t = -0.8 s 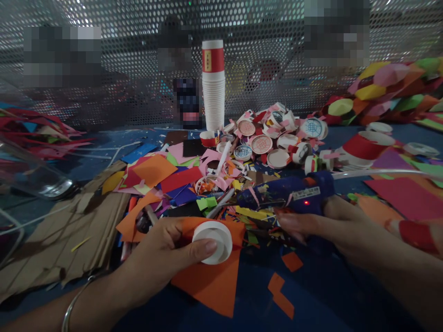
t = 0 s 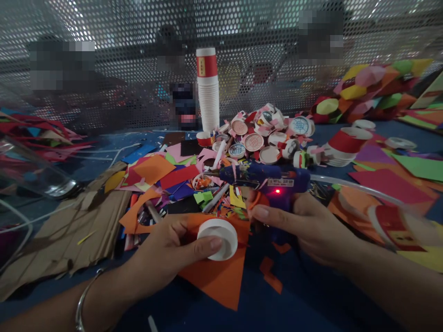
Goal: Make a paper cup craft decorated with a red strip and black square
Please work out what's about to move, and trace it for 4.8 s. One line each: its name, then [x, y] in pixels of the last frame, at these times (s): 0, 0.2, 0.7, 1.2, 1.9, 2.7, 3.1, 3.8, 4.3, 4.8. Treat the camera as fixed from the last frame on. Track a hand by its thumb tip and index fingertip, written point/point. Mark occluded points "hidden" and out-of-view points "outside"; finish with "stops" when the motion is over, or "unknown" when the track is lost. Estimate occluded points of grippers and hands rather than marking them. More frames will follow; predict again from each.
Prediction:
blue hot glue gun: [270, 180] [266, 188] [264, 192] [262, 193] [260, 194] [269, 183] [268, 182] [267, 184] [269, 182] [269, 186]
white paper cup base: [217, 239] [221, 244] [220, 242] [218, 242] [213, 240] [216, 253] stops
orange paper sheet: [217, 269] [221, 277] [220, 280] [219, 279] [211, 274] [211, 283] [213, 291] stops
left hand: [226, 242]/[232, 236] [233, 250]/[237, 246] [226, 259]/[229, 227] [225, 268]/[229, 221] [222, 256]/[221, 222] [214, 259]/[209, 221] [229, 279]/[225, 245] unknown
right hand: [249, 211]/[250, 215] [242, 220]/[241, 220] [242, 228]/[232, 212] [242, 230]/[236, 213] [240, 236]/[241, 223] [248, 209]/[263, 223] [250, 206]/[261, 211] [252, 211]/[261, 206] [253, 210]/[255, 202] [253, 215]/[259, 205]

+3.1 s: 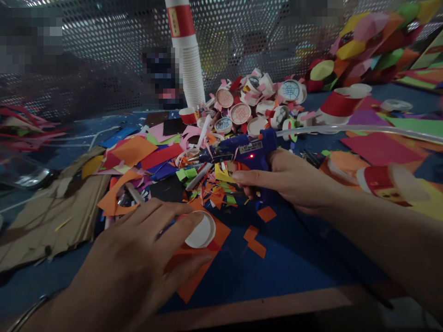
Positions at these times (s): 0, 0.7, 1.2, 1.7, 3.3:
white paper cup base: [200, 230] [200, 230] [200, 230] [200, 230] [183, 250]
right hand: [226, 176]/[240, 181] [230, 181]/[242, 177] [231, 180]/[236, 175] [231, 185]/[240, 176] unknown

